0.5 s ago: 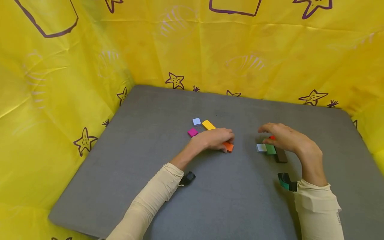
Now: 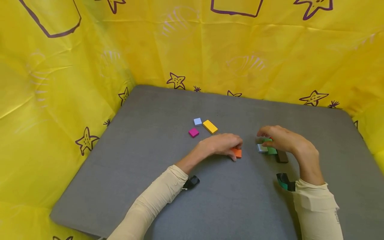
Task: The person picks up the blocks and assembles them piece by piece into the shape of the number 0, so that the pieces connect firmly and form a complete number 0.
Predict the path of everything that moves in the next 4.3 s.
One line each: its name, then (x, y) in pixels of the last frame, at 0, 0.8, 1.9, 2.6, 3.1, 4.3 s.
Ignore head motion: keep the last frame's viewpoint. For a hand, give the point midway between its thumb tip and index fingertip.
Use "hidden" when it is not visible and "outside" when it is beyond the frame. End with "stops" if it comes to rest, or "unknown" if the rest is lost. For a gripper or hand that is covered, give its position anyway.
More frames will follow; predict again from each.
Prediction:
light blue square block: (197, 121) (197, 121) (212, 136) (220, 141) stops
light blue square block: (263, 148) (263, 148) (262, 147) (252, 144) (246, 145) (247, 146)
left hand: (236, 157) (201, 120) (209, 139) (218, 141) stops
right hand: (259, 143) (258, 145) (259, 150) (249, 147) (241, 146) (244, 148)

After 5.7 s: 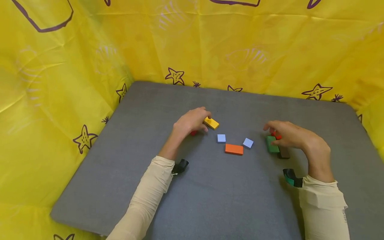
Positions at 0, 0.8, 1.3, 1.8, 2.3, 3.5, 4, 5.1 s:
yellow rectangular block: (211, 123) (212, 125) (215, 121) (217, 124) (221, 124) stops
teal green rectangular block: (272, 145) (269, 142) (257, 131) (250, 130) stops
magenta square block: (194, 132) (194, 132) (194, 132) (194, 132) (194, 132) (194, 132) (195, 132) (223, 111)
red square block: (277, 135) (277, 135) (277, 135) (277, 135) (277, 135) (277, 135) (278, 134) (252, 117)
left hand: (208, 125) (211, 123) (218, 123) (218, 127) (221, 127) (203, 127) (194, 130) (221, 111)
right hand: (266, 138) (268, 144) (255, 132) (249, 129) (247, 130) (264, 126) (276, 135) (252, 117)

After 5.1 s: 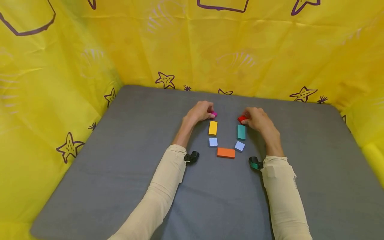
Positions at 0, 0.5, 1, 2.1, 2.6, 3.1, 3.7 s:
dark brown rectangular block: (272, 152) (272, 152) (272, 152) (272, 152) (272, 144) (256, 119) (229, 111)
right hand: (242, 119) (236, 120) (236, 120) (267, 139) (275, 148) (257, 119) (227, 110)

